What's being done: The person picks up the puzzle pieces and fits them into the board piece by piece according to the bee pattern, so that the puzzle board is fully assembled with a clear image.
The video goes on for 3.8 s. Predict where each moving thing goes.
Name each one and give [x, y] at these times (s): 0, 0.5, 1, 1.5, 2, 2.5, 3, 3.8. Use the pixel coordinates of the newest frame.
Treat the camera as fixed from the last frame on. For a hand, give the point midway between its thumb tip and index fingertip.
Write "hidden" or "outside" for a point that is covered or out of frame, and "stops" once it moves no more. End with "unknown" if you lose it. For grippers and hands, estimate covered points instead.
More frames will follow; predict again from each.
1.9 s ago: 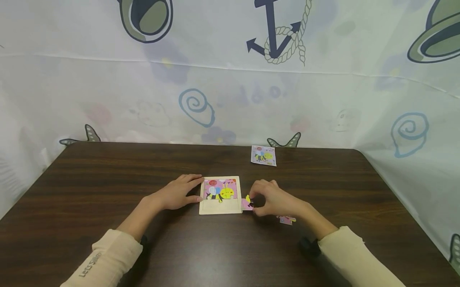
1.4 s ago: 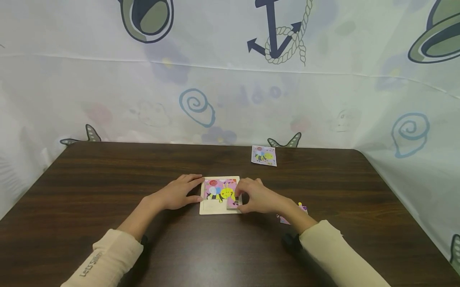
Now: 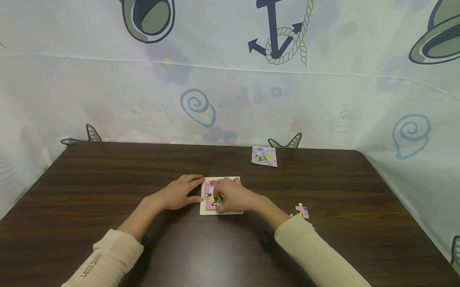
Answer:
right hand: [210, 205] [209, 205] [208, 205] [207, 206] [206, 204] [207, 202] [219, 196] [250, 196]

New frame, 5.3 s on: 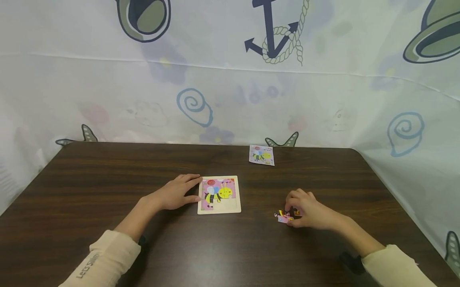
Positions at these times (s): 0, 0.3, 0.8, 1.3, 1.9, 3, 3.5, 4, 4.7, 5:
pink edge puzzle piece with bee stripes: [284, 217] [284, 217] [284, 215] [280, 211] [264, 203] [229, 200] [220, 203] stops
right hand: [281, 219] [282, 219] [281, 216] [277, 211] [262, 203] [227, 202] [218, 204] stops

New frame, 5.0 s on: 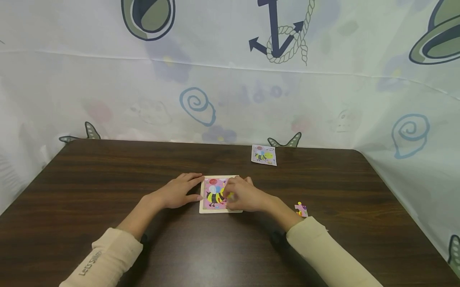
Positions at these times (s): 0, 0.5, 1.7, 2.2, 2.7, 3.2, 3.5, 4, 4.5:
right hand: [220, 204] [221, 204] [254, 194] [283, 197] [295, 207] [296, 212] stops

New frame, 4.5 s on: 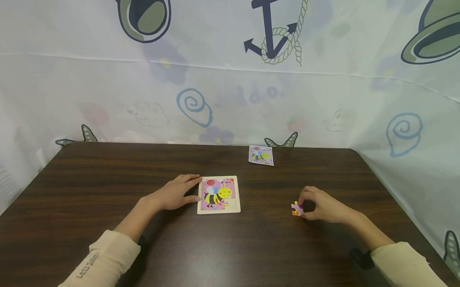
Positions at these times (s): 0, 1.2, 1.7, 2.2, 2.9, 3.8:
pink corner puzzle piece with orange patch: [297, 209] [282, 199] [259, 198] [237, 200] [229, 203] hidden
right hand: [294, 212] [279, 200] [256, 199] [235, 201] [228, 204] unknown

